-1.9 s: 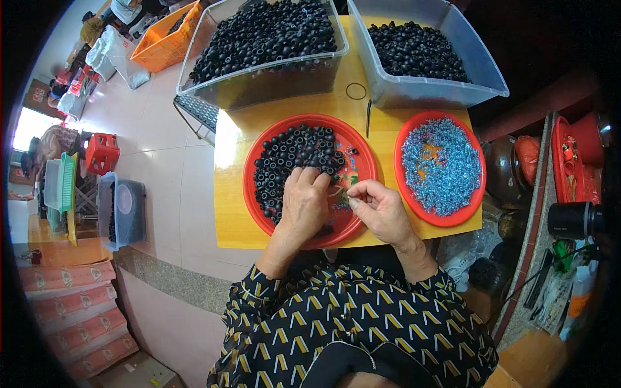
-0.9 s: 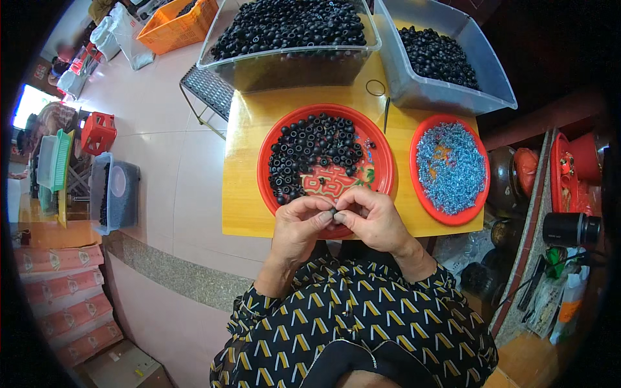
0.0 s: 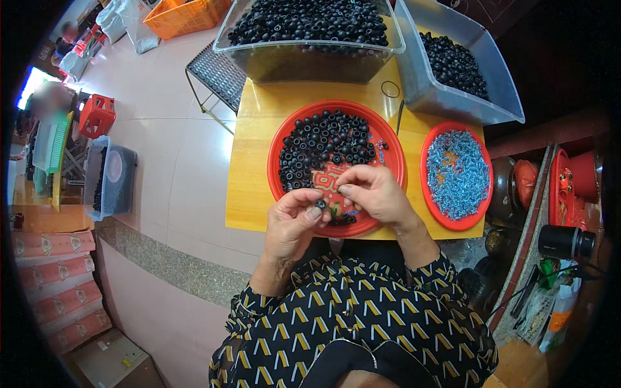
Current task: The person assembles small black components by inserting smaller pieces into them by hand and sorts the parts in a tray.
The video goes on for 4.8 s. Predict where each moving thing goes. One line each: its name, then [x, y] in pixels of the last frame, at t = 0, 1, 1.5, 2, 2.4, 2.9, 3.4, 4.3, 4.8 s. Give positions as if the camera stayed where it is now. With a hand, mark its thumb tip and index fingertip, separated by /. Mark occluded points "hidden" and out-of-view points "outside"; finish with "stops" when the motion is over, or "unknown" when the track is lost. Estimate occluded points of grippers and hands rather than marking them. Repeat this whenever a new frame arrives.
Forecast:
black round plastic shell: [320, 205] [339, 214] [344, 227] [418, 127] hidden hidden hidden hidden hidden
left hand: [317, 211]/[319, 194] [340, 221]/[338, 208] [346, 233]/[344, 222] [325, 207]/[322, 190] [327, 205]/[325, 193] [347, 201]/[347, 189] [360, 201]/[363, 195] [361, 199]/[360, 204] [358, 200]/[358, 208]
right hand: [342, 191]/[341, 185] [348, 212]/[348, 208] [352, 226]/[344, 227] [433, 121]/[405, 124] [379, 187]/[379, 181] [375, 199]/[377, 194] [372, 195]/[368, 200] [375, 199]/[373, 203] [371, 200]/[371, 204]

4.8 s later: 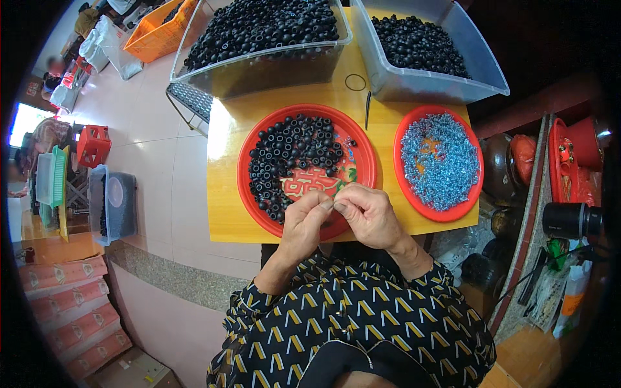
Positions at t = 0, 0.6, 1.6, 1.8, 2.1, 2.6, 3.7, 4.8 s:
small metal spring: [333, 203] [335, 198] [331, 204] [329, 203] [331, 204] [336, 202] [335, 201] [352, 188]
left hand: [327, 204]/[329, 211] [332, 203]/[331, 201] [323, 196]/[330, 212] [322, 201]/[328, 213] [324, 201]/[327, 213] [334, 209]/[330, 207] [327, 204]/[330, 201] [328, 197]/[327, 196]
right hand: [338, 203]/[340, 206] [337, 199]/[336, 213] [334, 207]/[336, 205] [335, 204]/[335, 207] [334, 207]/[339, 214] [339, 200]/[341, 209] [343, 197]/[339, 202] [356, 189]/[353, 190]

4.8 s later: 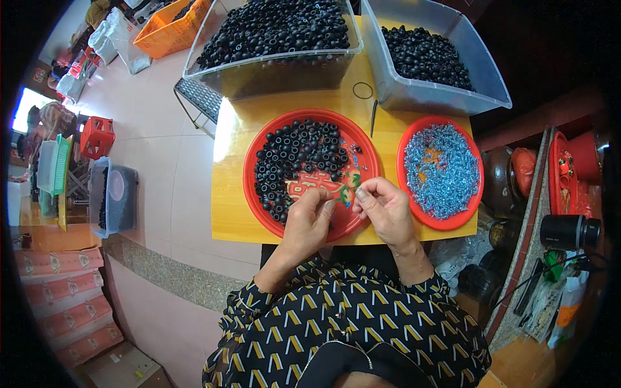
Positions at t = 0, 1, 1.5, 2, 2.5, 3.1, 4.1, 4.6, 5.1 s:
small metal spring: [355, 192] [335, 210] hidden hidden hidden hidden hidden hidden hidden
black round plastic shell: hidden [320, 205] [318, 216] [304, 212] [304, 212] [305, 217] [316, 238] [316, 233] hidden
left hand: [331, 201]/[330, 200] [310, 206]/[316, 195] [313, 221]/[316, 207] [296, 215]/[299, 201] [297, 219]/[301, 202] [302, 221]/[304, 206] [317, 241]/[319, 232] [319, 237]/[320, 227] [312, 215]/[310, 200]
right hand: [359, 193]/[356, 195] [343, 210]/[336, 207] [330, 215]/[329, 208] [343, 178]/[344, 172] [329, 206]/[319, 201] [322, 215]/[320, 208] [323, 237]/[315, 232] [323, 232]/[318, 232] [421, 83]/[408, 76]

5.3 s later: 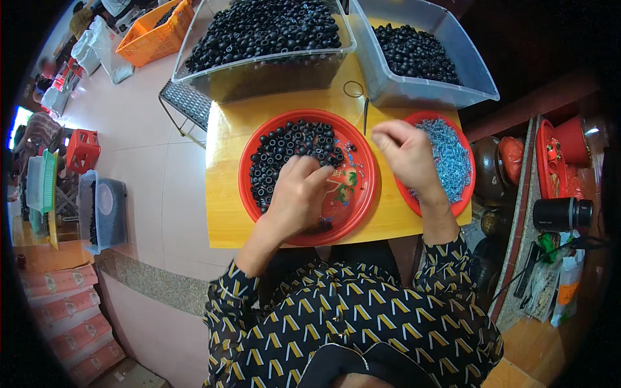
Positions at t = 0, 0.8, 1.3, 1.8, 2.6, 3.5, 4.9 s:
black round plastic shell: hidden hidden [301, 211] [303, 219] [312, 239] [275, 224] [296, 223]
small metal spring: hidden hidden [324, 212] [313, 220] hidden hidden hidden
left hand: [324, 185]/[330, 170] [333, 177]/[338, 167] [294, 212]/[303, 201] [296, 220]/[304, 210] [303, 235]/[311, 229] [271, 228]/[274, 216] [295, 229]/[295, 212]
right hand: [379, 137]/[375, 131] [356, 173]/[355, 169] [329, 212]/[326, 209] [320, 224]/[318, 217] [318, 240]/[320, 230] [310, 213]/[307, 207] [317, 217]/[314, 212]

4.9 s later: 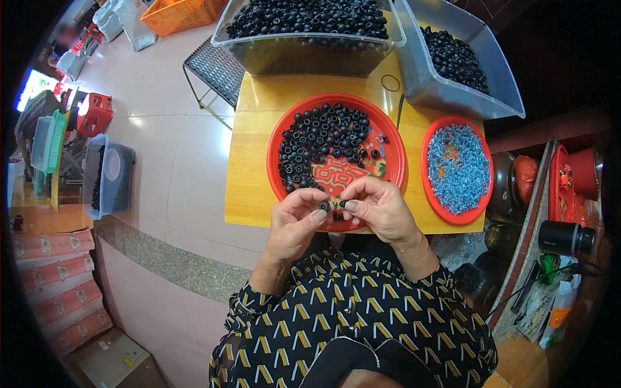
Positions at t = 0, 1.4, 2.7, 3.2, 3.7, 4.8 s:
black round plastic shell: [324, 207] [326, 199] [330, 204] [336, 214] [345, 232] [337, 212]
left hand: [324, 212]/[325, 195] [324, 204]/[327, 189] [327, 213]/[330, 196] [334, 218]/[339, 206] [345, 238]/[351, 226] [333, 215]/[340, 204]
right hand: [347, 203]/[344, 197] [345, 198]/[342, 195] [346, 204]/[342, 199] [348, 210]/[344, 206] [355, 234]/[347, 230] [355, 212]/[353, 207]

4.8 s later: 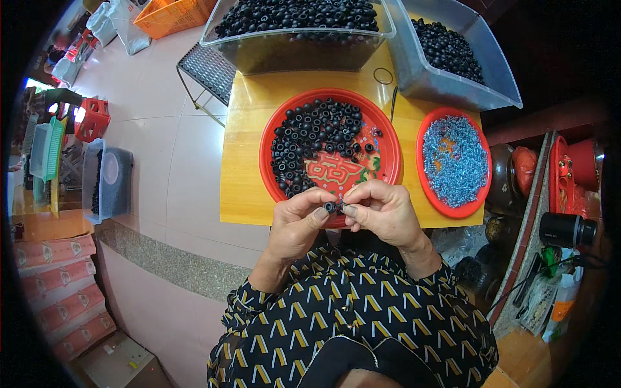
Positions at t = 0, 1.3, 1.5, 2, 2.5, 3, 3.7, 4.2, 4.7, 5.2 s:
black round plastic shell: [330, 208] [339, 222] [336, 212] hidden hidden hidden hidden hidden hidden hidden
black round plastic shell: hidden hidden hidden hidden hidden [340, 199] [335, 201] [337, 199] [336, 198] [324, 195]
left hand: [326, 211]/[333, 199] [342, 227]/[347, 217] [334, 217]/[339, 199] [298, 204]/[300, 192] [314, 197]/[319, 191] [341, 205]/[344, 192] [336, 206]/[341, 193] [336, 203]/[341, 193] [336, 201]/[338, 188] [333, 205]/[340, 193]
right hand: [348, 207]/[346, 203] [345, 223]/[337, 222] [344, 211]/[338, 212] [471, 100]/[456, 97] [441, 162]/[442, 157] [349, 195]/[332, 196] [344, 194]/[336, 205] [347, 193]/[341, 201] [345, 195]/[343, 191] [344, 199]/[345, 192]

